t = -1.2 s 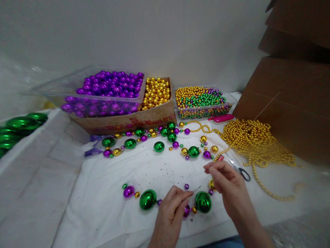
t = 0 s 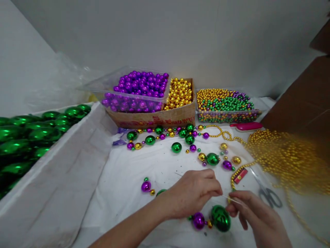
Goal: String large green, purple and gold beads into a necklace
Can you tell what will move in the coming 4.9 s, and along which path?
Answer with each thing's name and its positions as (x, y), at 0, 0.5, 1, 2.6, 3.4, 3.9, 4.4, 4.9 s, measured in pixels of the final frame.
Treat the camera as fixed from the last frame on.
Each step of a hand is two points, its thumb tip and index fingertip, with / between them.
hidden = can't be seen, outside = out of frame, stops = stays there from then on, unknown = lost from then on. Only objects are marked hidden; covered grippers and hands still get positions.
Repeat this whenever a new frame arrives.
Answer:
long beading needle: (223, 196) (219, 195) (215, 180) (203, 206) (201, 205) (201, 207) (204, 164) (212, 117)
medium gold bead: (202, 157) (202, 157) (202, 157) (178, 182) (182, 185) (184, 186) (131, 172) (124, 179)
partly strung bead necklace: (199, 220) (199, 220) (199, 220) (199, 220) (199, 220) (199, 220) (197, 228) (196, 230)
left hand: (216, 192)/(221, 200) (214, 190)/(217, 197) (197, 166)/(201, 161) (175, 175)/(184, 181) (177, 178)/(187, 184) (178, 179)/(188, 183) (127, 173)/(132, 165) (120, 180)/(124, 171)
right hand: (232, 203)/(227, 202) (230, 198)/(228, 207) (236, 196)/(234, 197) (234, 231)/(227, 225) (222, 231)/(216, 219) (221, 237)/(212, 224) (232, 167)/(233, 170) (237, 114)/(244, 119)

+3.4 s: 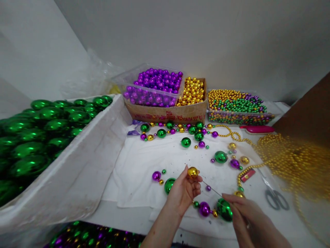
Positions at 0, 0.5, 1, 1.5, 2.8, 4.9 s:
long beading needle: (212, 188) (212, 189) (218, 151) (229, 110) (245, 100) (274, 174)
medium gold bead: (192, 173) (194, 174) (150, 155) (143, 161) (152, 160) (208, 166)
left hand: (188, 166)/(198, 172) (189, 167)/(198, 172) (146, 156)/(151, 149) (140, 161)/(142, 154) (149, 161)/(154, 156) (219, 159)/(216, 147)
right hand: (231, 211)/(225, 200) (230, 215)/(223, 203) (246, 154)/(247, 157) (254, 108)/(261, 113) (273, 97)/(289, 102) (325, 187)/(325, 196)

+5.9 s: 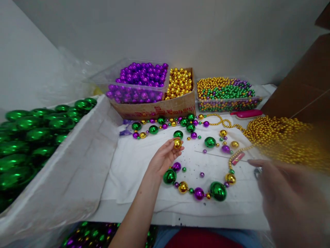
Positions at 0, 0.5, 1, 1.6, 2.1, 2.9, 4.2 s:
long beading needle: (230, 158) (215, 161) (210, 171) (196, 167) (186, 172) (189, 165) (196, 147)
medium gold bead: (177, 143) (183, 159) (186, 161) (180, 156) (165, 152) (174, 157) (188, 146)
left hand: (175, 144)/(177, 140) (189, 162)/(186, 153) (190, 165)/(187, 155) (184, 161)/(180, 151) (165, 152)/(164, 148) (174, 154)/(175, 154) (183, 140)/(187, 139)
right hand: (261, 165)/(259, 167) (254, 171)/(254, 171) (241, 186)/(236, 179) (214, 185)/(208, 181) (200, 185)/(196, 185) (206, 178)/(197, 173) (199, 151)/(195, 150)

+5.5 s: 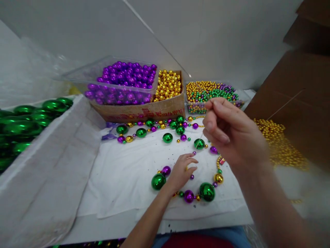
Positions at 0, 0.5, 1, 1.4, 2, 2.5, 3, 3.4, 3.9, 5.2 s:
long beading needle: (173, 55) (203, 121) (218, 152) (219, 151) (200, 165) (201, 165) (183, 156) (193, 152) (207, 145) (216, 143)
medium gold bead: (187, 169) (181, 178) stops
small purple bead: (192, 177) (192, 177) (192, 174) (189, 165) (178, 156) (178, 158) (192, 160) (191, 167) (190, 176) (190, 176)
left hand: (194, 169)/(198, 162) (187, 169)/(193, 164) (192, 177)/(196, 178) (187, 172)/(194, 163) (177, 156)/(177, 153) (177, 159)/(179, 155) (189, 159)/(189, 159) (195, 151)/(196, 154) (207, 156)/(207, 154) (201, 150)/(197, 142)

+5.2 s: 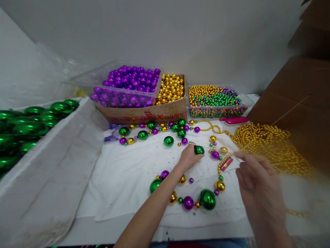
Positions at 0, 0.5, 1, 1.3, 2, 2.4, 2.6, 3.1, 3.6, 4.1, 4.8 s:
long beading needle: (218, 149) (210, 155) (203, 161) (198, 165) (199, 168) (191, 177) (186, 181) (181, 183) (173, 179) (172, 179) (190, 152)
large green bead: (199, 150) (154, 141) (170, 162) (171, 164) (167, 168) (165, 170) (165, 169) (166, 170) (167, 170) (167, 171) (199, 170)
left hand: (202, 155)/(199, 146) (151, 140)/(157, 138) (164, 156)/(175, 158) (164, 159)/(175, 156) (162, 161)/(175, 159) (161, 159)/(172, 163) (162, 159)/(173, 163) (163, 160)/(177, 162) (164, 160)/(178, 163) (163, 160)/(180, 162) (189, 142)/(193, 138)

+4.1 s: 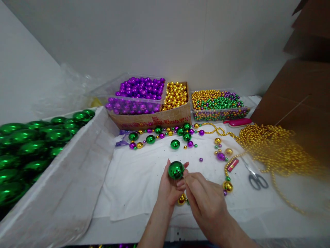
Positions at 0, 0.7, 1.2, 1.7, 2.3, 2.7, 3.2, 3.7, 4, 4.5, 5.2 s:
long beading needle: (182, 175) (197, 152) (200, 138) (255, 121) (224, 154) (226, 149) (221, 150) (227, 154) (218, 156) (211, 163) (211, 165)
medium gold bead: (190, 180) (190, 180) (190, 180) (180, 176) (178, 176) (176, 176) (176, 176) (176, 176) hidden hidden hidden
large green bead: (176, 171) (206, 168) (210, 168) (210, 168) (193, 178) stops
small gold bead: (185, 147) (185, 147) (185, 147) (185, 147) (185, 147) (185, 147) (185, 147) (189, 152) (191, 156) (191, 162) (190, 165)
partly strung bead necklace: (188, 202) (188, 202) (188, 202) (188, 202) (192, 191) stops
left hand: (171, 160)/(187, 163) (195, 142)/(199, 139) (201, 153)/(203, 142) (183, 180)/(183, 176) (192, 181)/(190, 166) (200, 171)/(199, 166) (196, 159)/(198, 159) (188, 150)/(192, 150) (191, 155)/(192, 153) (190, 162)/(191, 159) (189, 163)/(191, 162)
right hand: (189, 189)/(180, 182) (205, 156)/(202, 151) (220, 147)/(216, 150) (265, 136)/(259, 136) (237, 157)/(237, 156) (250, 158)/(254, 164) (248, 158)/(249, 162) (255, 156)/(256, 158) (245, 159)/(245, 160) (236, 168)/(235, 165) (237, 168)/(237, 166)

